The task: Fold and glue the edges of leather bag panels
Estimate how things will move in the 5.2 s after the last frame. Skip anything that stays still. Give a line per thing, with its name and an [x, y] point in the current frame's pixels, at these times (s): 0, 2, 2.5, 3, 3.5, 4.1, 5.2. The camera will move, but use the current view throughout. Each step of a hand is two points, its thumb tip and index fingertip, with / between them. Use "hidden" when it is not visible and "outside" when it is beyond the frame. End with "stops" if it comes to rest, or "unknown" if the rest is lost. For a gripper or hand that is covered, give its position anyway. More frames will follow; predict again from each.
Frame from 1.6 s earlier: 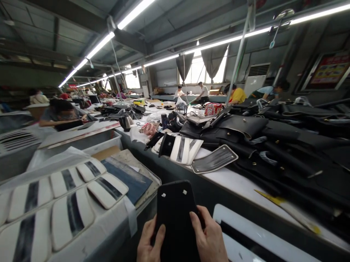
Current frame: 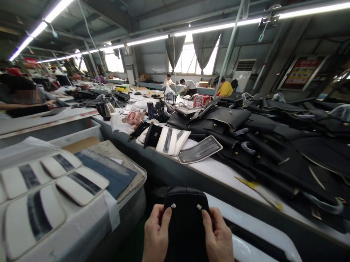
black leather bag with studded rounded panel: [186, 226] [186, 232] [176, 237] [181, 236] [189, 226] [187, 219] [167, 232]
left hand: [169, 209]/[169, 216] [176, 193]/[186, 191] [166, 191]/[185, 190] [181, 197]/[186, 191] [183, 197]/[182, 192] [174, 196]/[176, 192] [165, 223]/[167, 215]
right hand: [203, 212]/[201, 218] [187, 239]/[181, 246] [184, 204]/[180, 204] [190, 199]/[190, 201] [200, 218]/[203, 215] [204, 211]/[203, 218] [181, 242]/[183, 233]

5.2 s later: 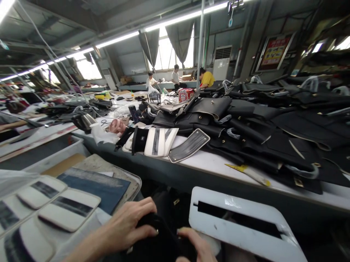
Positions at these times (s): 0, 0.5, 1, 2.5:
black leather bag with studded rounded panel: [159, 240] [151, 245] [143, 250] [147, 235]

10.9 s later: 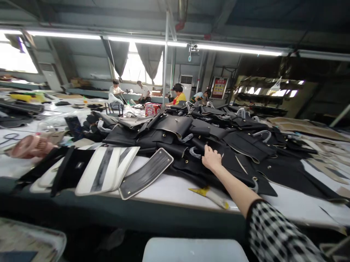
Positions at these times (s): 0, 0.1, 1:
black leather bag body with pale edging: [232, 162] [231, 160] [296, 161]
right hand: [203, 156]/[205, 147] [201, 151]/[204, 145] [319, 127]/[320, 125]

